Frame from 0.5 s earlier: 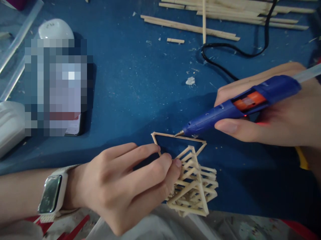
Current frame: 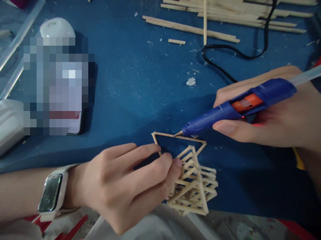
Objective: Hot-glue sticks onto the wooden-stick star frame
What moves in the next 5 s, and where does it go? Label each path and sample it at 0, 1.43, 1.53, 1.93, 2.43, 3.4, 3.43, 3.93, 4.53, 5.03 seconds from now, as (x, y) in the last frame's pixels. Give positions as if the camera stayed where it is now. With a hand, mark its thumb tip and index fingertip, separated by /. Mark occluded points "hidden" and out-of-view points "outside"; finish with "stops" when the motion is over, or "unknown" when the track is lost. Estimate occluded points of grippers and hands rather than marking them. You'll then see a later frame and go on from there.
blue hot glue gun: (242, 105) hidden hidden (273, 86) stops
wooden-stick star frame: (192, 182) (191, 185) (192, 184) (187, 162) (182, 160) (182, 162) (182, 162) (187, 162) (183, 160) (181, 159)
left hand: (163, 167)/(173, 167) (168, 175)/(178, 166) (169, 177)/(177, 165) (167, 164)/(172, 143) (165, 163)/(172, 142) (161, 158)/(172, 144) (161, 158)/(172, 145) (163, 163)/(171, 149) (164, 165)/(168, 147) (162, 162)/(166, 144)

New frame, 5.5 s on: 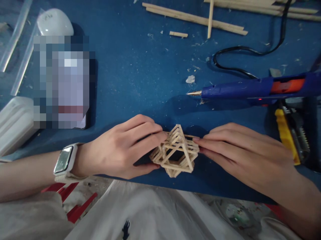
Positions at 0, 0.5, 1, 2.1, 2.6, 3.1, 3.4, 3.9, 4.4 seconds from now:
left hand: (163, 157)/(166, 137) (161, 156)/(166, 137) (155, 154)/(166, 138) (155, 155)/(168, 141) (155, 152)/(166, 139) (155, 152)/(165, 138) (156, 153)/(165, 138) (155, 153)/(164, 139) (150, 132)/(156, 131)
right hand: (203, 148)/(187, 142) (202, 143)/(192, 143) (201, 141)/(191, 141) (194, 154)/(193, 142) (197, 155)/(194, 141) (196, 157)/(192, 139) (196, 156)/(193, 139) (203, 143)/(198, 142) (202, 139)/(195, 141)

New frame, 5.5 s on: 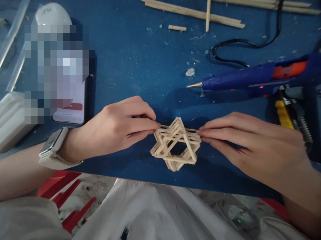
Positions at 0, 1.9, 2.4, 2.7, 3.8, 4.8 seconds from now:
blue hot glue gun: (267, 75) hidden (274, 53) (319, 68) (254, 132) (246, 130)
wooden-stick star frame: (176, 145) (177, 144) (175, 140) (167, 132) stops
left hand: (153, 127)/(158, 128) (173, 166)/(186, 118) (167, 157)/(184, 120) (157, 146)/(174, 105) (158, 155)/(173, 100) (154, 155)/(181, 104)

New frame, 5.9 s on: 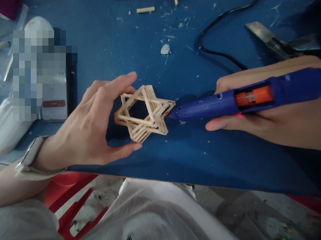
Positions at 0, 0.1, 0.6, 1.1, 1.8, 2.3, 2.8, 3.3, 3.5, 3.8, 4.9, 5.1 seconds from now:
blue hot glue gun: hidden hidden hidden hidden (243, 96) (251, 121) (262, 156) (236, 148) (236, 144) (235, 143) (230, 145) (228, 146)
left hand: (140, 140)/(140, 67) (139, 137)/(141, 66) (140, 141)/(138, 67) (142, 145)/(137, 69) (143, 144)/(143, 84) (141, 139)/(144, 84) (141, 140)/(143, 87) (138, 138)/(144, 87) (141, 138)/(143, 87) (141, 140)/(144, 87) (138, 135)/(147, 87) (139, 134)/(147, 87)

